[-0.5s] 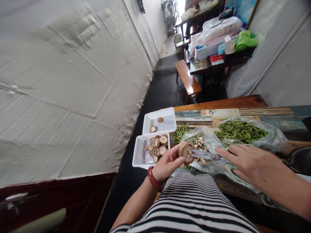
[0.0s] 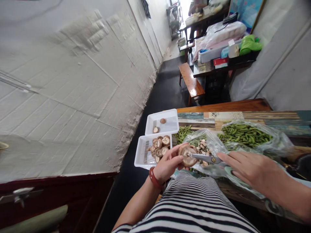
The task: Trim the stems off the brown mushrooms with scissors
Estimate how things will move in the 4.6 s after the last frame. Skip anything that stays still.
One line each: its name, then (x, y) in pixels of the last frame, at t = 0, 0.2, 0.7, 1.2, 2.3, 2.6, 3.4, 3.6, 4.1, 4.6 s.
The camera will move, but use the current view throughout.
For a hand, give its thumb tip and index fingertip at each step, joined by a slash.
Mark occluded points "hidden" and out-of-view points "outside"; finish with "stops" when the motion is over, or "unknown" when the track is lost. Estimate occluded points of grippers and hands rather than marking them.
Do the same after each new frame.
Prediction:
scissors with mint green handles: (215, 161) (220, 156) (217, 159) (215, 161) (217, 160) (216, 158) (219, 157) (214, 158) (216, 164) (223, 163)
brown shiitake mushroom: (188, 155) (188, 156) (187, 154) (186, 154) (187, 156) (189, 157) (184, 149) (185, 148) (184, 150) (188, 147)
left hand: (187, 158)/(191, 145) (185, 157)/(191, 148) (184, 155)/(187, 143) (184, 157)/(186, 145) (181, 155)/(189, 146) (182, 156)/(190, 147) (183, 152)/(184, 141) (184, 153)/(185, 141) (181, 153)/(183, 143) (186, 150)/(187, 146)
right hand: (236, 163)/(217, 156) (234, 162)/(220, 152) (235, 163)/(218, 153) (232, 160)/(216, 155) (234, 162)/(218, 152) (231, 158)/(215, 150) (227, 164)/(218, 152) (220, 162)/(212, 152) (214, 167)/(212, 159) (217, 166)/(218, 159)

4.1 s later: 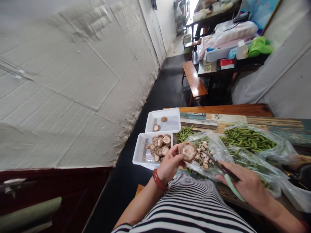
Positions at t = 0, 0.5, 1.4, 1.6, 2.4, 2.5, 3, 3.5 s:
scissors with mint green handles: (223, 170) (227, 167) (201, 168) (196, 165) (189, 156) (188, 154) (184, 149) (189, 154)
brown shiitake mushroom: (188, 152) (191, 149) (159, 160) (161, 160) (159, 154) stops
brown shiitake mushroom: (156, 127) (156, 127) (156, 127) (156, 127) (156, 127) (156, 128) (158, 126) (164, 126)
left hand: (187, 156)/(188, 145) (190, 153)/(191, 148) (157, 163)/(158, 155) (158, 163)/(160, 156) (155, 128)/(155, 126) (158, 126)/(157, 125) (160, 124)/(160, 125) (161, 126)/(165, 124)
right hand: (220, 173)/(217, 163) (222, 171)/(222, 163) (200, 172)/(197, 168) (195, 167)/(192, 164) unknown

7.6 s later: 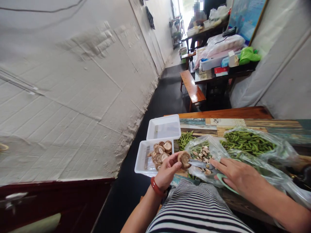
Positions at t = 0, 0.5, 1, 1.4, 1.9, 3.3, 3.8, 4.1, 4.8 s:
scissors with mint green handles: (210, 167) (211, 168) (215, 170) (214, 169) (212, 170) (208, 170) (206, 169) (208, 170) (211, 174)
left hand: (183, 164)/(185, 153) (183, 163)/(185, 154) (182, 163)/(183, 155) (185, 165)/(180, 147) (183, 160)/(181, 149) stops
right hand: (226, 172)/(210, 163) (230, 172)/(213, 163) (229, 175)/(216, 167) (221, 179)/(214, 166) (218, 179)/(210, 166) (212, 179)/(205, 164) (211, 175)/(205, 166) (215, 175)/(209, 164) (214, 182)/(209, 171)

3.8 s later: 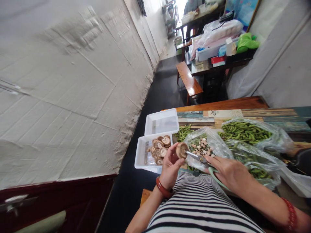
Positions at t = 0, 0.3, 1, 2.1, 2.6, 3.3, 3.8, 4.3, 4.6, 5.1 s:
scissors with mint green handles: (205, 162) (207, 162) (210, 166) (213, 158) (211, 156) (214, 155) (195, 147) (208, 146) (215, 154) (213, 160)
brown shiitake mushroom: (182, 151) (184, 151) (185, 152) (185, 150) (186, 151) (187, 152) (190, 154) (187, 154) (186, 153) (183, 154)
left hand: (185, 159)/(178, 144) (186, 159)/(180, 144) (187, 160)/(180, 145) (184, 155)/(181, 143) (185, 156)/(182, 144) (184, 155)/(183, 144) (191, 159)/(188, 146) (184, 156)/(184, 145) (180, 155)/(182, 146) (181, 156)/(182, 146)
right hand: (210, 167)/(204, 158) (214, 167)/(208, 157) (213, 174)/(208, 163) (220, 167)/(214, 153) (226, 159)/(211, 151) (217, 161)/(213, 151) (200, 154)/(192, 142) (201, 154)/(198, 142) (218, 162)/(212, 148) (227, 165)/(214, 155)

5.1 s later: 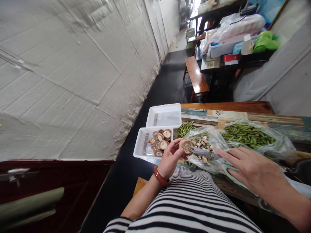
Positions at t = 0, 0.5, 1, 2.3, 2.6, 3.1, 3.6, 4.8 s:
scissors with mint green handles: (214, 156) (213, 155) (222, 157) (207, 162) (206, 161) (206, 160) (206, 161) (202, 165)
left hand: (184, 148)/(184, 139) (185, 149)/(186, 142) (183, 149)/(183, 140) (187, 152)/(182, 138) (188, 153)/(182, 141) (188, 153)/(183, 141) (189, 151)/(183, 140) (186, 152)/(179, 140)
right hand: (228, 162)/(216, 151) (228, 156)/(214, 152) (220, 167)/(215, 152) (210, 173)/(209, 157) (210, 172)/(208, 156) (209, 168)/(206, 156) (207, 171)/(206, 158) (198, 173)/(194, 165)

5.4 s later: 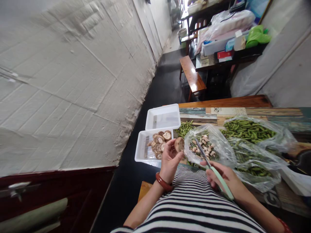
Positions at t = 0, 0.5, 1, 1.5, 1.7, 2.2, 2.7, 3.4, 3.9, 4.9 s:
scissors with mint green handles: (207, 162) (218, 166) (219, 160) (213, 152) (214, 153) (215, 155) (219, 153) (216, 153) stops
brown shiitake mushroom: (179, 145) (186, 146) (185, 147) (184, 148) (184, 148) (184, 149) (185, 152) (185, 154) (186, 152) (187, 154)
left hand: (184, 151)/(176, 140) (182, 147)/(183, 138) (188, 154)/(184, 137) (188, 154)/(184, 141) (187, 155)/(184, 141) (184, 152)/(184, 143) (188, 159)/(185, 142) (192, 161)/(189, 146) (190, 158)/(187, 143) (192, 162)/(192, 145)
right hand: (203, 169)/(198, 166) (213, 171)/(208, 162) (221, 171)/(217, 156) (229, 157)/(214, 148) (230, 155)/(214, 148) (223, 160)/(214, 151) (230, 158)/(219, 147) (229, 153)/(212, 147) (230, 153)/(215, 148) (233, 152)/(215, 149)

